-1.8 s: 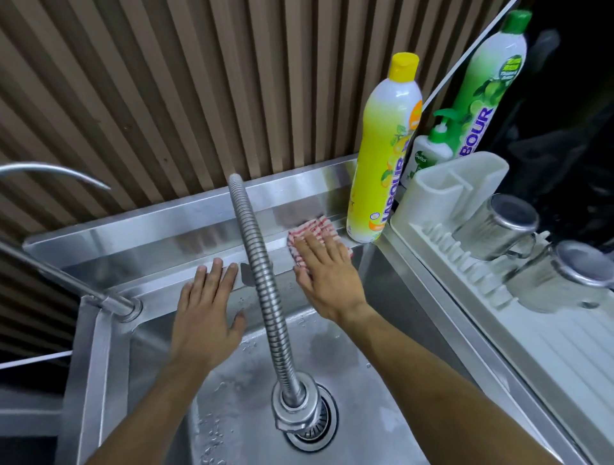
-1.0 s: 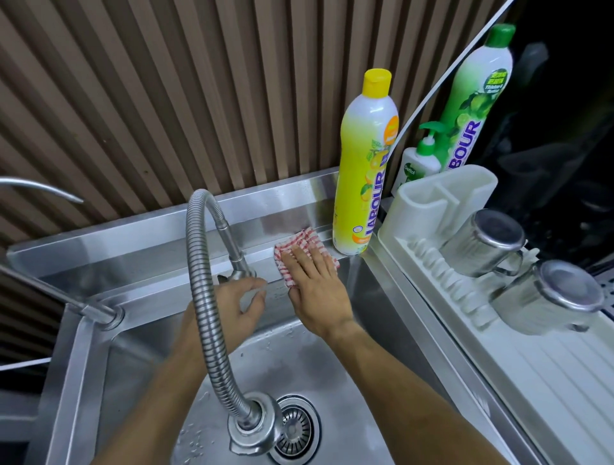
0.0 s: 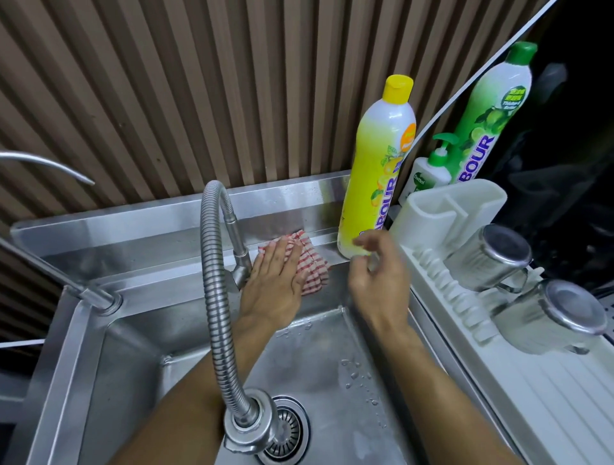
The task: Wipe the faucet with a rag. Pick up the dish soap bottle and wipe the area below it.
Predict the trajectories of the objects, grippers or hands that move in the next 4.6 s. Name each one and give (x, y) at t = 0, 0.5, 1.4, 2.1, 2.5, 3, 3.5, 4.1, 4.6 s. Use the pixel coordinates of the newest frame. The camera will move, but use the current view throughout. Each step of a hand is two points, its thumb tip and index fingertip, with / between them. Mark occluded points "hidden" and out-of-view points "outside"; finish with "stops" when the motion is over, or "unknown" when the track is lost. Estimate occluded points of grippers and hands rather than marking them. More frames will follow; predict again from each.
red and white checkered rag: (299, 261) (298, 258) (340, 249) (345, 254) (293, 242) (370, 176) (379, 180) (366, 222) (327, 240)
yellow dish soap bottle: (377, 171) (381, 170) (476, 131) (457, 138) (499, 136) (520, 125) (516, 146) (545, 159) (447, 155)
left hand: (302, 269)/(294, 239) (312, 270)/(297, 247) (349, 266)/(336, 239) (364, 264)/(354, 249) (285, 236)/(275, 226) (367, 207)/(383, 178) (364, 212)/(393, 185) (384, 238)/(388, 223) (331, 259)/(339, 240)
right hand: (361, 258)/(359, 239) (344, 204)/(386, 176) (416, 176)/(461, 144) (402, 178)/(444, 146) (432, 175)/(469, 150) (450, 163)/(480, 139) (445, 180)/(483, 154) (476, 191)/(504, 165) (391, 191)/(433, 168)

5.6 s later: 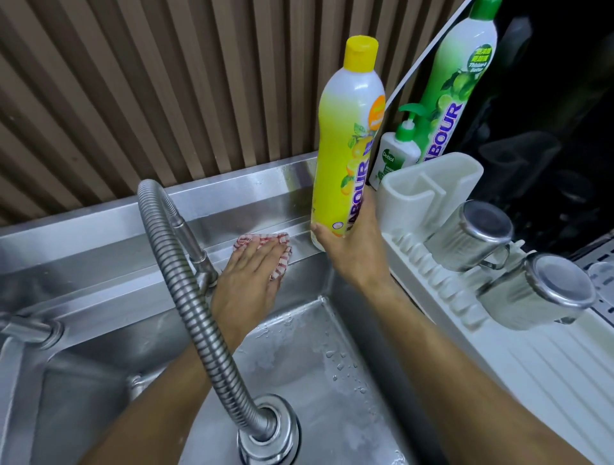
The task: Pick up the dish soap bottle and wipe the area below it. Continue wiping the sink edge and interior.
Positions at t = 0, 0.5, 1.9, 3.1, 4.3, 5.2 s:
red and white checkered rag: (265, 250) (262, 255) (243, 267) (392, 300) (362, 269) (358, 264)
yellow dish soap bottle: (346, 149) (346, 148) (344, 172) stops
left hand: (275, 276)/(279, 244) (271, 280)/(275, 248) (199, 347)/(212, 305) (323, 408)/(300, 366) outside/(436, 438) outside
right hand: (315, 223)/(349, 185) (321, 238)/(347, 203) (240, 280)/(248, 239) (357, 352)/(366, 301) (355, 294)/(356, 265) (349, 284)/(346, 252)

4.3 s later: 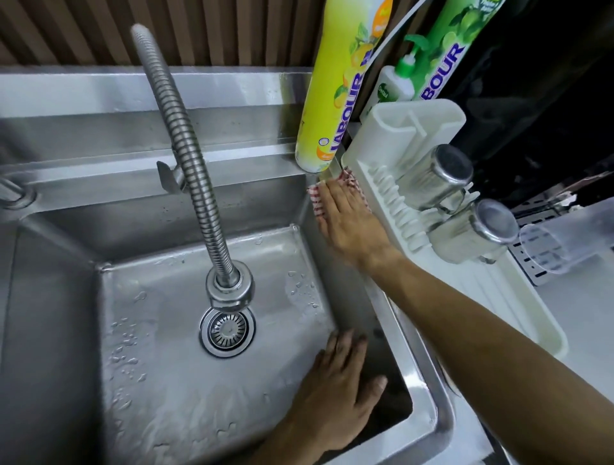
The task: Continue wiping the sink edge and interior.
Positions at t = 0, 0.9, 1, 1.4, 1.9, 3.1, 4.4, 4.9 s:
red and white checkered rag: (336, 194) (333, 188) (338, 196) (363, 258) (361, 247) (417, 420) (372, 437) (317, 204)
left hand: (387, 375)/(365, 334) outside/(378, 412) (369, 459)/(387, 410) outside/(394, 434) (358, 456)/(382, 424) (325, 454)/outside outside/(250, 456) (344, 439)/(326, 431)
right hand: (325, 214)/(330, 190) (321, 204)/(325, 176) (325, 217)/(328, 188) (353, 285)/(355, 250) (351, 274)/(352, 237) (394, 451)/(380, 427) (362, 430)/(401, 443) (332, 241)/(320, 224)

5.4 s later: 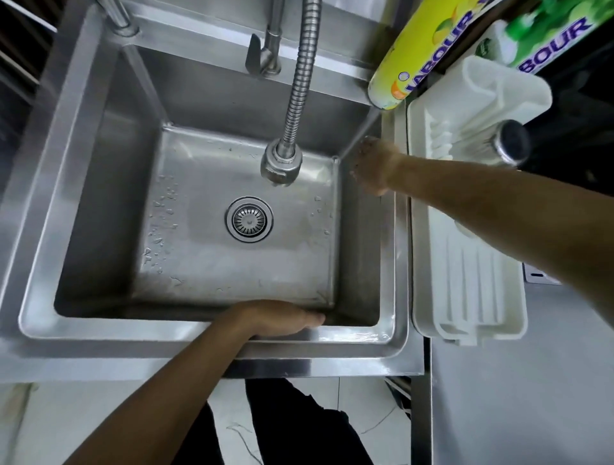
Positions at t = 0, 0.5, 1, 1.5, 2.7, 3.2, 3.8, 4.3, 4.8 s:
red and white checkered rag: (364, 153) (292, 188) (192, 235) (42, 306) (126, 142) (136, 153) (251, 80) (230, 70) (327, 108)
left hand: (327, 319)/(314, 320) (253, 310)/(241, 317) (135, 305)/(120, 312) (65, 220)/(91, 180) (93, 52)/(109, 35) (106, 65)/(110, 31) stops
right hand: (370, 186)/(363, 168) (325, 315)/(328, 331) (248, 307)/(252, 313) (65, 267)/(38, 288) (122, 106)/(111, 118) (149, 134)/(130, 139) (242, 73)/(262, 104) (175, 63)/(227, 63) (316, 104)/(346, 116)

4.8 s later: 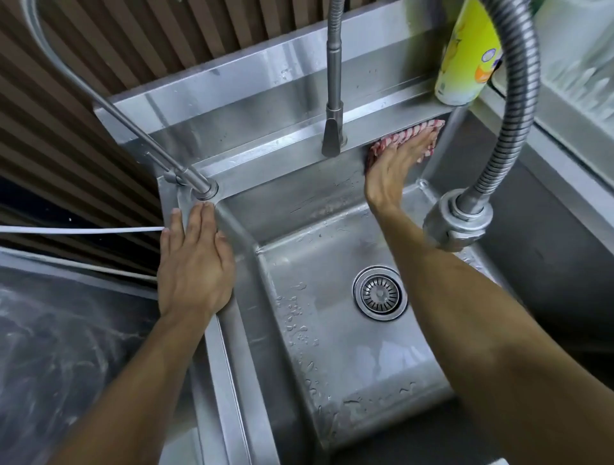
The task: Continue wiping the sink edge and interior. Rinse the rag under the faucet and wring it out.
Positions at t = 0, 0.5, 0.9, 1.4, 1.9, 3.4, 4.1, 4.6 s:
red and white checkered rag: (405, 141) (400, 141) (293, 198) (415, 255) (452, 291) (400, 268) (407, 275) (423, 288)
metal faucet lever handle: (331, 139) (331, 139) (331, 139) (331, 139) (328, 136) (318, 144) stops
left hand: (216, 235)/(203, 203) (213, 234)/(203, 203) (215, 233)/(203, 202) (291, 291)/(264, 247) (350, 120)/(335, 147) (384, 233)/(380, 236) (364, 270)/(378, 271) (441, 265)/(441, 269)
right hand: (394, 144)/(426, 136) (411, 122)/(424, 143) (299, 191)/(287, 195) (426, 216)/(397, 226) (468, 262)/(432, 278) (410, 258)/(408, 249) (452, 226)/(427, 240) (457, 251)/(459, 235)

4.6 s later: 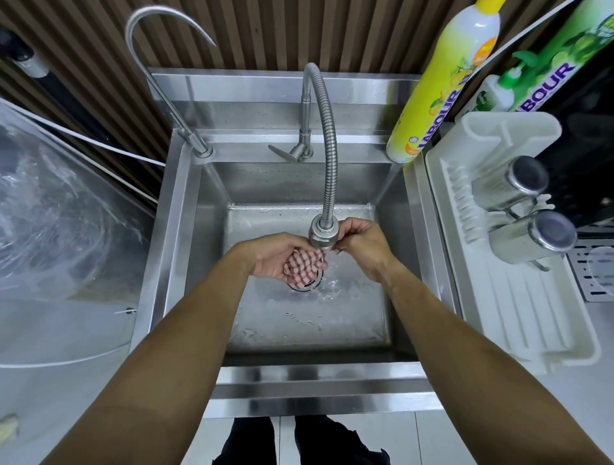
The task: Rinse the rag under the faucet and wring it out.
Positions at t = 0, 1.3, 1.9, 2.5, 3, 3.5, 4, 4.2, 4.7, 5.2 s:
red and white checkered rag: (304, 266) (311, 254) (297, 266) (311, 254) (314, 259) (309, 253) (303, 265) (307, 268) (312, 268) (306, 255)
left hand: (317, 255)/(323, 260) (311, 260)/(303, 259) (319, 273)/(313, 263) (312, 273)/(308, 238) (305, 166)/(306, 152) (279, 175)/(273, 156) (324, 229)/(331, 255) (321, 250)/(325, 275) (319, 289)/(312, 280) (311, 246)/(305, 269)
right hand: (339, 254)/(335, 243) (315, 252)/(318, 256) (327, 254)/(325, 238) (307, 272)/(310, 263) (313, 267)/(318, 260) (309, 263)/(312, 253) (313, 265)/(310, 236) (329, 265)/(317, 251) (318, 269)/(325, 274) (314, 278)/(328, 232)

